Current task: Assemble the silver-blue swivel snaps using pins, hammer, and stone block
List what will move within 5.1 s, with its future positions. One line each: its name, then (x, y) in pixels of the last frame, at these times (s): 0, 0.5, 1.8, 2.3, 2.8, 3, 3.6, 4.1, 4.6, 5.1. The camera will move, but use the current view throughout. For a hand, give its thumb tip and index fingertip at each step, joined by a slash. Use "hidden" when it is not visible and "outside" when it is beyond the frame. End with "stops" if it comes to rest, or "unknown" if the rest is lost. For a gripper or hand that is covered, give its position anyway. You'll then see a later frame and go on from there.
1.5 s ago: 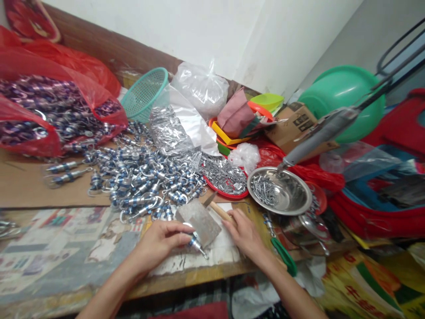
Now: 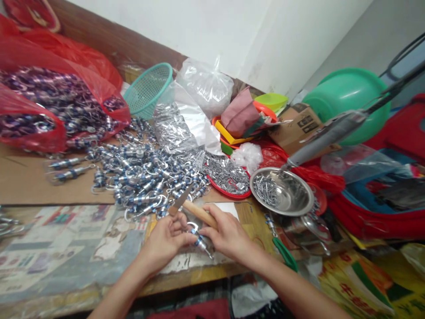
wooden-handled hammer: (209, 220) (209, 219) (242, 244) (249, 231) stops
silver-blue swivel snap: (199, 241) (200, 241) (200, 241) (200, 237) (202, 232) (199, 229) (205, 233) (199, 233) stops
left hand: (197, 238)/(185, 229) (198, 238)/(188, 228) (198, 237)/(186, 223) (198, 233)/(200, 234) (197, 231)/(201, 222) (196, 230)/(199, 216) (202, 228)/(202, 235) (203, 236)/(192, 209) stops
right hand: (204, 230)/(198, 215) (199, 233)/(196, 213) (243, 254)/(225, 232) (229, 193)/(224, 190) (224, 190)/(219, 192) (206, 224)/(199, 225) (216, 246)/(203, 242) (219, 207)/(213, 205) (232, 183)/(226, 180) (208, 231)/(196, 235)

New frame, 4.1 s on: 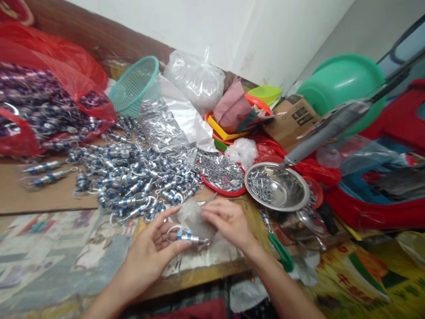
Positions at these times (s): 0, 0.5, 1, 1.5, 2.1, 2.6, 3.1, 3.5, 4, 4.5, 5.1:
wooden-handled hammer: (239, 231) (239, 231) (239, 231) (239, 231) (242, 230) (229, 220) (234, 224) stops
silver-blue swivel snap: (187, 236) (187, 239) (186, 237) (186, 238) (188, 239) (167, 233) hidden hidden hidden hidden hidden
silver-blue swivel snap: hidden hidden hidden hidden hidden hidden hidden (134, 209) (185, 229) (190, 231) (190, 235)
left hand: (189, 239)/(181, 210) (188, 239)/(179, 208) (187, 240)/(179, 208) (187, 238)/(179, 207) (188, 239)/(179, 207) (158, 236)/(150, 204) (109, 212)/(114, 200) (144, 212)/(147, 199) (190, 230)/(191, 214) (188, 232)/(189, 209) (190, 238)/(195, 221)
right hand: (208, 207)/(203, 205) (225, 180)/(219, 178) (196, 234)/(183, 238) (205, 237)/(193, 228) (237, 242)/(227, 221) (224, 223)/(218, 206) (220, 183)/(219, 178) (221, 181)/(219, 180) (219, 182)/(215, 183) (206, 206)/(200, 210) (199, 234)/(194, 242)

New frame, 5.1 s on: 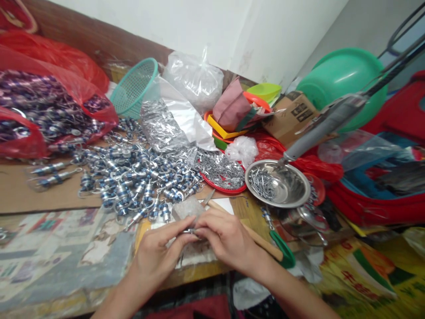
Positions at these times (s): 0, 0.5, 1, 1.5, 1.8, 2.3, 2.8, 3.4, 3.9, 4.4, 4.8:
wooden-handled hammer: (247, 231) (247, 231) (247, 231) (247, 231) (247, 231) (247, 231) (247, 231) (247, 231) (247, 231) (237, 223) (225, 243)
silver-blue swivel snap: (191, 231) (193, 233) (194, 234) (188, 236) (190, 233) (193, 240) stops
left hand: (190, 234)/(195, 217) (190, 237)/(197, 225) (187, 230)/(192, 229) (185, 228)/(187, 229) (191, 232)/(182, 210) (192, 229)/(184, 207) (188, 232)/(180, 205) stops
right hand: (199, 229)/(194, 238) (202, 231)/(198, 240) (200, 244)/(194, 235) (205, 239)/(189, 235) (195, 241)/(190, 236) (226, 180)/(219, 179) (201, 218)/(197, 221) (193, 229)/(188, 234) (197, 216)/(190, 214) (234, 227)/(229, 211) (230, 246)/(214, 226)

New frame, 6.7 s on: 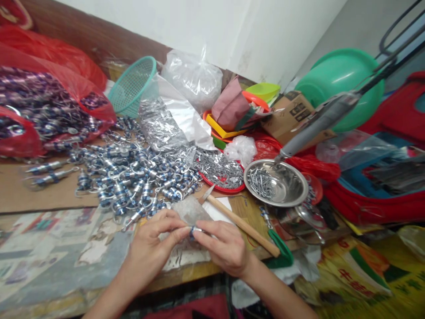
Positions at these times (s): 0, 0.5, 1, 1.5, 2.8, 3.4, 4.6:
wooden-handled hammer: (239, 222) (239, 222) (239, 222) (239, 222) (222, 244) (229, 216) (236, 218)
silver-blue swivel snap: (193, 232) (190, 232) (189, 239) (189, 239) (189, 242) (189, 235) (190, 232)
left hand: (187, 227)/(190, 233) (190, 233)/(185, 210) (188, 233)/(182, 206) (187, 234)/(181, 206) (188, 236)/(174, 224) (185, 233)/(187, 231) (187, 234)/(188, 219)
right hand: (207, 240)/(191, 237) (215, 195)/(209, 194) (220, 180)/(217, 177) (199, 230)/(186, 232) (237, 253)/(221, 232) (222, 202)/(217, 198) (197, 213)/(192, 213)

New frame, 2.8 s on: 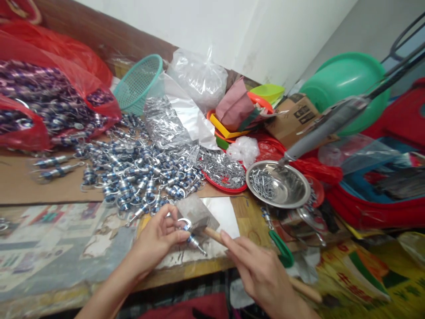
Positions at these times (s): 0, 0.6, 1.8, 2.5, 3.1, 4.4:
wooden-handled hammer: (226, 241) (231, 215) stops
silver-blue swivel snap: (192, 239) (192, 233) (193, 229) (193, 228) (193, 231) (190, 234)
left hand: (191, 233)/(177, 221) (188, 230)/(189, 229) (190, 232)/(191, 217) (192, 231)/(197, 229) (191, 230)/(194, 224) (188, 232)/(180, 203)
right hand: (239, 251)/(224, 230) (224, 201)/(218, 197) (200, 211)/(195, 210) (199, 234)/(200, 214) (205, 241)/(193, 236) (191, 224)/(186, 229)

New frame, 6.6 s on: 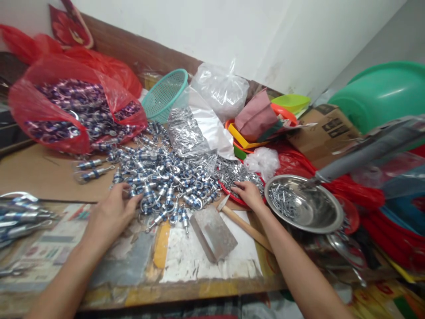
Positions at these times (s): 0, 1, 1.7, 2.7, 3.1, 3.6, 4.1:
silver-blue swivel snap: (131, 192) (210, 237) (208, 238) (211, 241) (213, 246) (210, 246) (209, 254)
left hand: (142, 189)/(131, 188) (203, 235)/(201, 202) (201, 237)/(194, 201) (205, 235)/(207, 232) (209, 240)/(212, 242) (211, 245)/(197, 210) (215, 258)/(204, 213)
right hand: (234, 188)/(234, 183) (224, 220)/(224, 213) (212, 232)/(223, 224) (225, 258)/(212, 250) (228, 256)/(212, 246) (236, 213)/(229, 209) (244, 194)/(239, 191)

